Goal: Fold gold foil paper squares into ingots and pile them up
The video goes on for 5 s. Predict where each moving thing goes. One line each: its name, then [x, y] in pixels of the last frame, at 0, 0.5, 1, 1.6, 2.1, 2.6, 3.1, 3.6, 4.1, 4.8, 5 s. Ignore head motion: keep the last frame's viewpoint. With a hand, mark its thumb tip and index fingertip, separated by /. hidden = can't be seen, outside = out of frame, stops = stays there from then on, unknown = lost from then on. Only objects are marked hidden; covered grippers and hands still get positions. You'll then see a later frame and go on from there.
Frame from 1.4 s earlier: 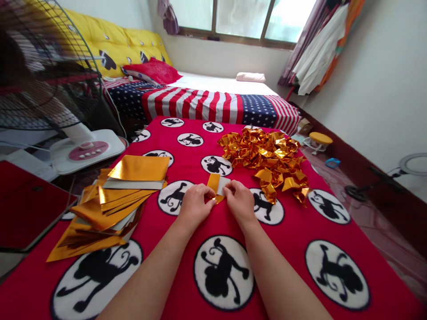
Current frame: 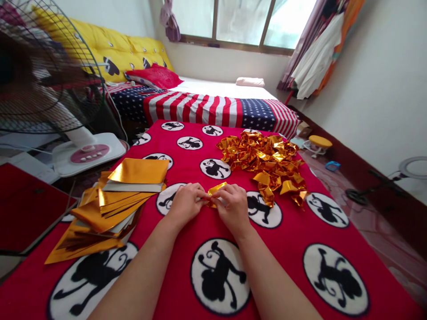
gold foil paper piece: [215, 193] [215, 195] [216, 195] [213, 199] [206, 202] [204, 203] [204, 211] [203, 215] [204, 211] [214, 202] [214, 200]
left hand: [206, 200]/[213, 199] [207, 199]/[205, 199] [207, 193]/[209, 193] [210, 194]/[212, 195] [194, 187]/[196, 187] [198, 187]/[200, 188] [208, 193]/[213, 191] [206, 200]/[208, 201] [200, 229]/[216, 212] [207, 214]/[208, 216] [207, 212]/[208, 216]
right hand: [213, 198]/[213, 198] [214, 198]/[215, 180] [216, 194]/[219, 189] [220, 187]/[219, 194] [218, 195]/[215, 194] [216, 207]/[205, 204] [217, 213]/[209, 212] [212, 223]/[207, 227] [215, 220]/[210, 225] [219, 214]/[217, 218] [219, 212]/[220, 217]

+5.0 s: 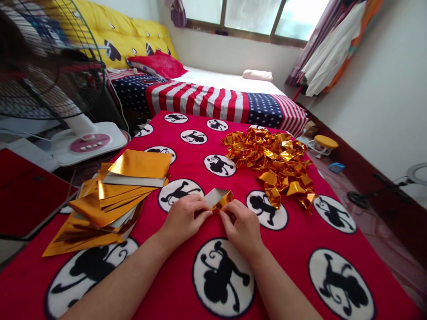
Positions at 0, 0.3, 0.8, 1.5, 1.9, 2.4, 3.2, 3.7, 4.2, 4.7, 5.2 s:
left hand: [211, 211]/[211, 215] [209, 206]/[208, 211] [209, 207]/[208, 212] [209, 207]/[207, 213] [208, 207]/[211, 206] [204, 206]/[215, 209] [200, 219]/[217, 221] [194, 216]/[215, 218] [208, 215]/[215, 222] [210, 217]/[216, 222] [212, 218]/[219, 222]
right hand: [223, 212]/[224, 217] [224, 210]/[225, 216] [223, 209]/[226, 215] [223, 210]/[225, 215] [223, 209]/[225, 214] [223, 209]/[217, 210] [221, 206]/[215, 211] [223, 214]/[214, 214] [221, 211]/[216, 211] [228, 204]/[226, 205] [224, 210]/[218, 210]

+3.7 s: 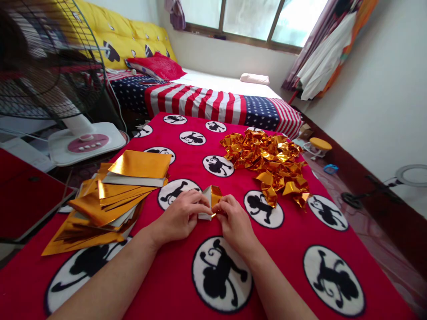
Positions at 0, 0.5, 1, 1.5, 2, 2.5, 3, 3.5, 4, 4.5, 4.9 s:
left hand: [194, 215]/[214, 216] [207, 214]/[214, 221] [209, 216]/[215, 221] [211, 217]/[218, 221] [209, 215]/[213, 220] [208, 211]/[208, 216] [208, 210]/[207, 215] [208, 209]/[207, 215] [207, 209]/[207, 214] [205, 207]/[204, 210] [201, 200]/[199, 197]
right hand: [221, 213]/[213, 213] [219, 210]/[215, 210] [227, 203]/[224, 204] [223, 208]/[217, 208] [219, 216]/[216, 214] [220, 217]/[215, 214] [220, 217]/[215, 214] [223, 216]/[215, 216] [218, 214]/[215, 215] [217, 215]/[217, 214] [223, 210]/[218, 209]

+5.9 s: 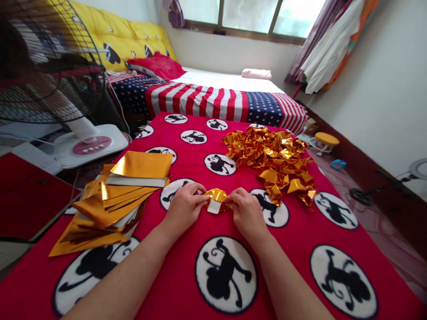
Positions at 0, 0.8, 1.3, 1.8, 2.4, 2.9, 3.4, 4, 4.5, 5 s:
left hand: [207, 200]/[212, 199] [204, 204]/[216, 204] [208, 205]/[214, 202] [212, 210]/[217, 212] [212, 201]/[211, 207] [213, 200]/[211, 205] [213, 201]/[209, 199] [212, 205]/[209, 201] [217, 192]/[218, 192] [224, 194]/[216, 205]
right hand: [231, 203]/[225, 204] [231, 208]/[222, 211] [231, 204]/[225, 208] [233, 212]/[229, 215] [234, 205]/[230, 206] [233, 203]/[233, 205] [232, 203]/[232, 203] [228, 204]/[228, 204] [226, 195]/[225, 198] [227, 196]/[226, 199]

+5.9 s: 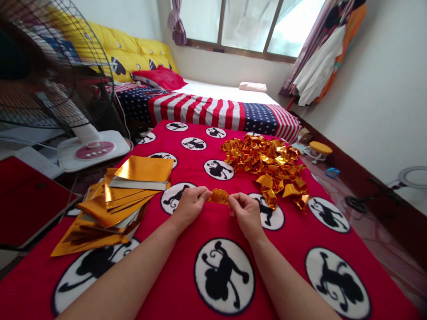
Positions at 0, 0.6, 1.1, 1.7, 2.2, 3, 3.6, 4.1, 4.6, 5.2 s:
gold foil paper piece: [220, 196] [222, 200] [220, 198] [222, 195] [229, 193] [221, 196] [221, 196] [221, 197] stops
left hand: [212, 192]/[206, 203] [218, 196]/[215, 205] [223, 203]/[219, 205] [218, 194]/[219, 205] [209, 189]/[210, 189] [214, 192]/[213, 192] [215, 199]/[217, 191] [216, 194]/[215, 190] [215, 198]/[214, 193] [218, 194]/[209, 206]
right hand: [228, 196]/[227, 201] [227, 197]/[226, 201] [230, 195]/[228, 201] [229, 196]/[233, 191] [239, 195]/[242, 193] [230, 196]/[230, 199] [226, 201]/[229, 197] [230, 200]/[230, 202] [232, 201]/[231, 202] [230, 197]/[231, 202]

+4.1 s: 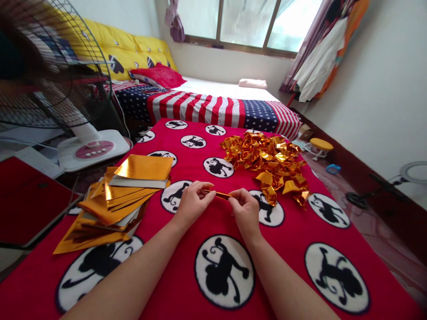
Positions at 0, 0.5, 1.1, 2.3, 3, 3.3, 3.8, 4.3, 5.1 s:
left hand: [215, 192]/[215, 187] [215, 195]/[214, 191] [218, 191]/[209, 204] [220, 189]/[214, 204] stops

